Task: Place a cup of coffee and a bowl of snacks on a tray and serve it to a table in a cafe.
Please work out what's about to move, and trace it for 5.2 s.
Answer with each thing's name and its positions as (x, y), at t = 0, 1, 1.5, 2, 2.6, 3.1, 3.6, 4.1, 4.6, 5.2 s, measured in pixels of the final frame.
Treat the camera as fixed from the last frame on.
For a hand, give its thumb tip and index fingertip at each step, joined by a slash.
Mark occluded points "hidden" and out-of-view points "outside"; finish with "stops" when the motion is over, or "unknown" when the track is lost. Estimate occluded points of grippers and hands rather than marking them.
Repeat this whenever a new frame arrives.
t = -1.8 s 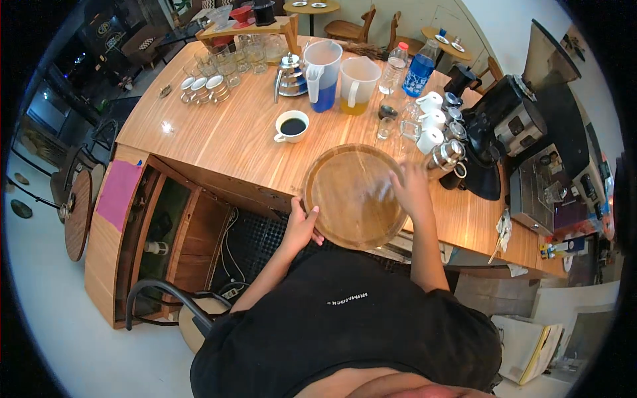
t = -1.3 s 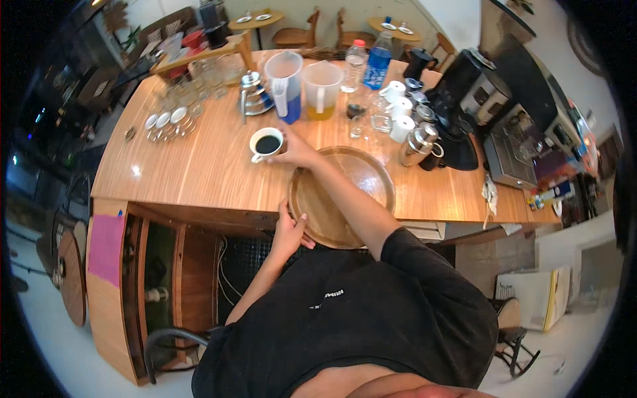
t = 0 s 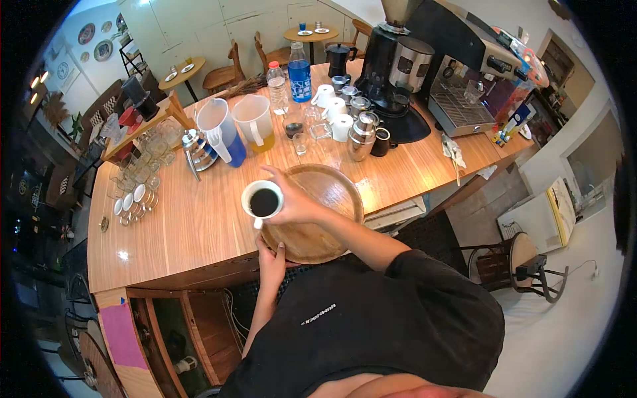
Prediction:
round wooden tray: (311, 214) (309, 214) (309, 215) (308, 215) (315, 218) (319, 220) (319, 217) (322, 215) (322, 214) (329, 226)
white cup of coffee: (263, 201) (314, 202) (318, 194) (315, 195) (318, 200) (320, 201) (313, 207) (313, 206) (313, 206) (321, 219)
left hand: (281, 244)/(263, 230) (282, 238)/(260, 233) (284, 243)/(258, 246) (284, 243)/(262, 249) (291, 255)/(287, 251) (305, 259)/(300, 258) (302, 255)/(298, 254) (297, 250)/(294, 251) (300, 251)/(289, 251) (311, 266)/(299, 264)
right hand: (265, 222)/(262, 167) (326, 219)/(310, 169) (330, 209)/(312, 159) (320, 212)/(310, 161) (337, 178)/(327, 163) (332, 214)/(310, 169) (325, 221)/(303, 177) (324, 185)/(313, 166) (335, 180)/(326, 163) (332, 177)/(327, 173)

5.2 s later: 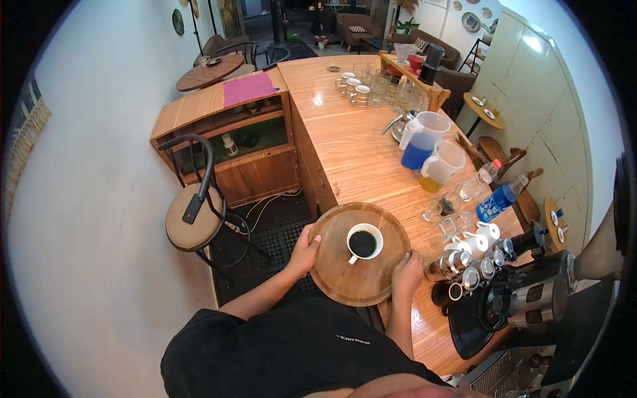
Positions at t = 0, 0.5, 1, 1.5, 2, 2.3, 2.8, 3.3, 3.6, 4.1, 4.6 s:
round wooden tray: (359, 254) (342, 258) (305, 303) (301, 352) (325, 391) outside outside outside outside outside outside
white cup of coffee: (364, 242) (344, 244) (306, 292) (300, 346) (320, 389) outside outside outside outside outside outside
left hand: (320, 235)/(322, 226) (296, 243)/(296, 232) (255, 296)/(255, 283) (250, 352)/(246, 340) outside/(272, 391) outside outside outside outside outside outside
right hand: (408, 255)/(412, 251) (398, 250)/(400, 245) (368, 287)/(369, 279) (360, 329)/(361, 320) (373, 363)/(375, 356) (374, 381)/(377, 374) outside/(380, 395) outside outside outside outside

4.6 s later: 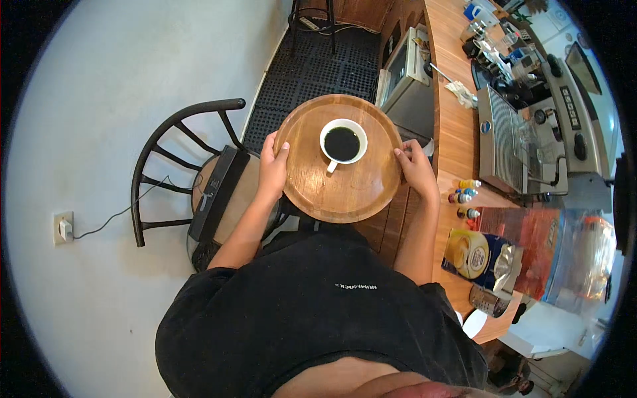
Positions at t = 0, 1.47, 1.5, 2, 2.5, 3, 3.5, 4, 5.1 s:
round wooden tray: (338, 159) (282, 308) (280, 312) (286, 352) (313, 370) (339, 390) outside (407, 397) (485, 349)
white cup of coffee: (342, 141) (277, 297) (276, 301) (277, 347) (301, 368) (332, 389) outside (403, 397) (488, 345)
left hand: (287, 142)/(288, 132) (236, 316)/(230, 306) (235, 320)/(228, 310) (244, 357)/(238, 348) (273, 379)/(265, 370) outside/(299, 397) outside outside (468, 356)/(469, 350)
right hand: (397, 150)/(401, 150) (329, 279)/(336, 272) (327, 283)/(334, 276) (326, 335)/(328, 324) (348, 355)/(347, 346) (368, 373)/(366, 366) (387, 388)/(384, 381) (436, 379)/(434, 373) (509, 336)/(507, 332)

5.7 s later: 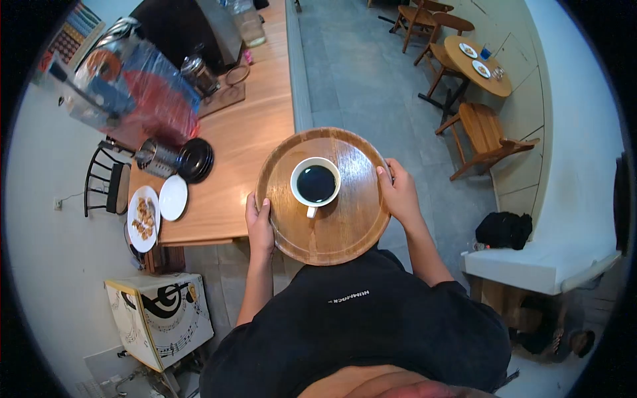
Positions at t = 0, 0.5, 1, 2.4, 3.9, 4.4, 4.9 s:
round wooden tray: (323, 196) (389, 124) (390, 58) outside outside outside outside
white cup of coffee: (316, 182) (384, 111) (391, 49) outside outside outside outside
left hand: (267, 199)/(265, 187) (337, 123)/(332, 115) (352, 51)/(349, 47) outside outside outside outside
right hand: (381, 168)/(380, 166) (435, 105)/(432, 105) (427, 52)/(425, 54) outside outside outside outside

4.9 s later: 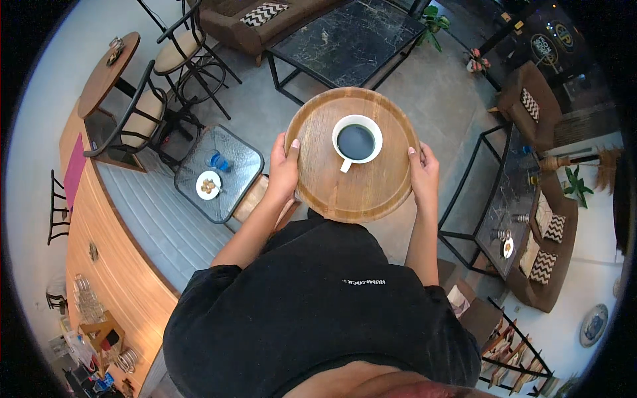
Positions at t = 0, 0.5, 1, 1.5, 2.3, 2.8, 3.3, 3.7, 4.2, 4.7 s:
round wooden tray: (351, 155) (337, 82) (303, 46) (245, 38) (162, 53) (140, 80) (142, 84) (141, 80) (143, 78) (144, 75)
white cup of coffee: (356, 139) (337, 65) (302, 9) (232, 8) (142, 10) (111, 35) (95, 73) (95, 84) stops
left hand: (297, 140)/(301, 132) (288, 83)/(289, 79) (262, 60)/(260, 59) (213, 61)/(212, 60) (140, 75)/(138, 78) (127, 104)/(125, 107) (131, 109)/(130, 115) (131, 106)/(132, 109) (134, 103)/(133, 107) (134, 101)/(135, 104)
right hand: (411, 149)/(410, 142) (384, 67)/(390, 59) (304, 32)/outside (236, 28)/outside (149, 26)/(140, 12) (114, 49)/(111, 40) (98, 85)/(99, 72) (96, 94)/(98, 79) (92, 100)/(95, 82) (91, 89)/(94, 75)

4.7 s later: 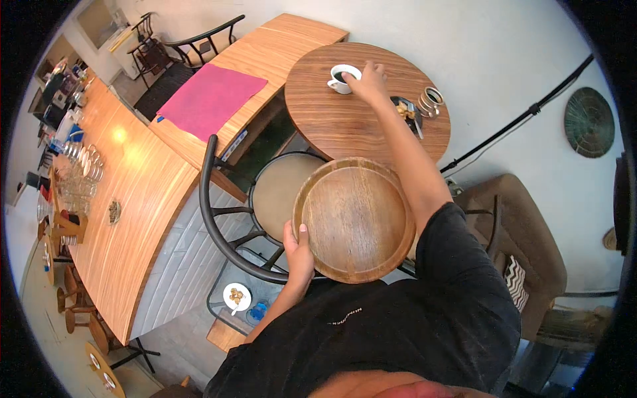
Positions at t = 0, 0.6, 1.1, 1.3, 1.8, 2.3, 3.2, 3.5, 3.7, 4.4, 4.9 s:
round wooden tray: (353, 220) (380, 231) (403, 315) (393, 342) (369, 379) outside outside outside outside (140, 362) (113, 318)
left hand: (303, 225)/(303, 218) (318, 218)/(320, 209) (359, 299)/(364, 286) (352, 333)/(356, 318) (332, 374)/(335, 359) outside/(310, 391) outside outside outside/(188, 395) (119, 347)/(117, 336) (96, 306)/(95, 292)
right hand: (343, 76)/(372, 66) (438, 223)/(439, 210) (453, 316)/(452, 305) (440, 340)/(438, 331) (414, 381)/(414, 372) outside outside outside outside (168, 381)/(169, 373) (136, 337)/(136, 330)

